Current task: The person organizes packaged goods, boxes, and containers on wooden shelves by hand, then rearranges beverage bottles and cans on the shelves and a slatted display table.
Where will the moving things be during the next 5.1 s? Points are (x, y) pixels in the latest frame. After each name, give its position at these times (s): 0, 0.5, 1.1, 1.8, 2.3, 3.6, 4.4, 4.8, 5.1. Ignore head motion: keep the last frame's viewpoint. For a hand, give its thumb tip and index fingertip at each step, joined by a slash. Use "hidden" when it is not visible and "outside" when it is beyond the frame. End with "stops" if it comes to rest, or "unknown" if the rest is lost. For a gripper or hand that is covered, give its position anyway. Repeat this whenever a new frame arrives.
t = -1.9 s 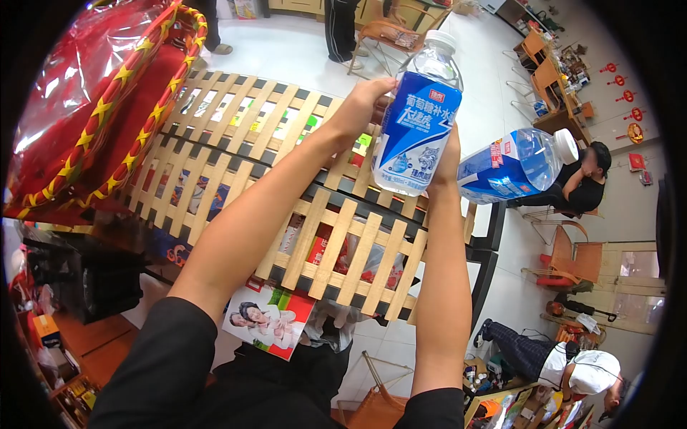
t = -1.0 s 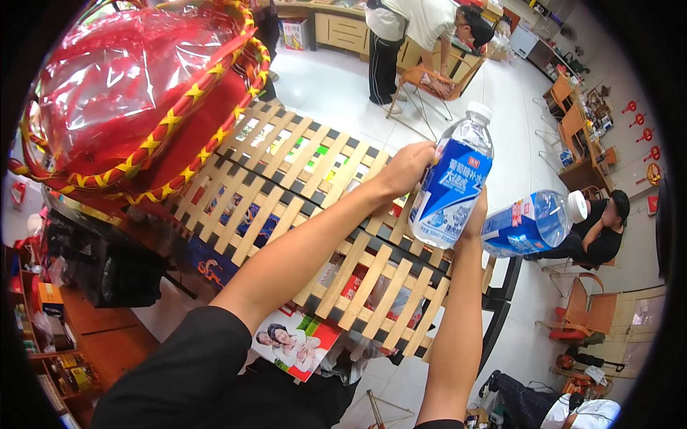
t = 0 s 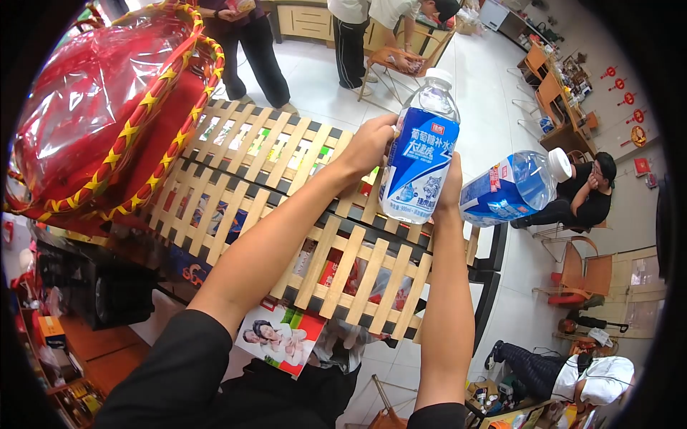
clear bottle with blue label: (421, 150) (421, 151) (420, 155) (425, 263) outside outside outside stops
left hand: (394, 129)/(409, 136) (392, 130)/(414, 122) (397, 115)/(414, 135) (446, 242)/(443, 232) outside outside outside stops
right hand: (449, 148)/(423, 140) (451, 142)/(423, 136) (448, 143)/(423, 135) (401, 285)/(422, 258) outside outside outside outside outside

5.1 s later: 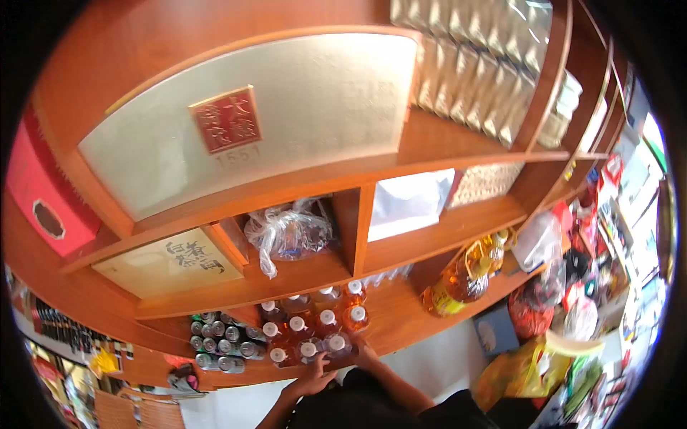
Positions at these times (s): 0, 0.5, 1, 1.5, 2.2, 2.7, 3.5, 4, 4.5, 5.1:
left hand: (336, 372)/(326, 351) (331, 403)/(326, 400) outside outside outside outside unknown
right hand: (346, 353)/(348, 332) (354, 342)/(351, 343) (355, 333)/(356, 338) outside unknown

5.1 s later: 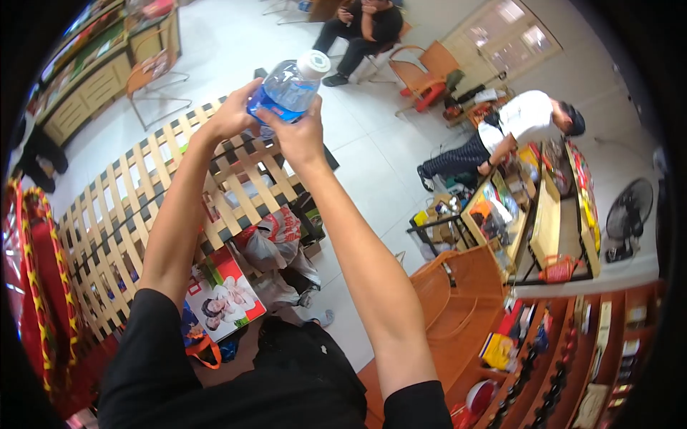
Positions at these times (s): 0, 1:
clear bottle with blue label: (284, 94) outside
left hand: (256, 123)/(267, 81) outside
right hand: (259, 111)/(296, 90) outside

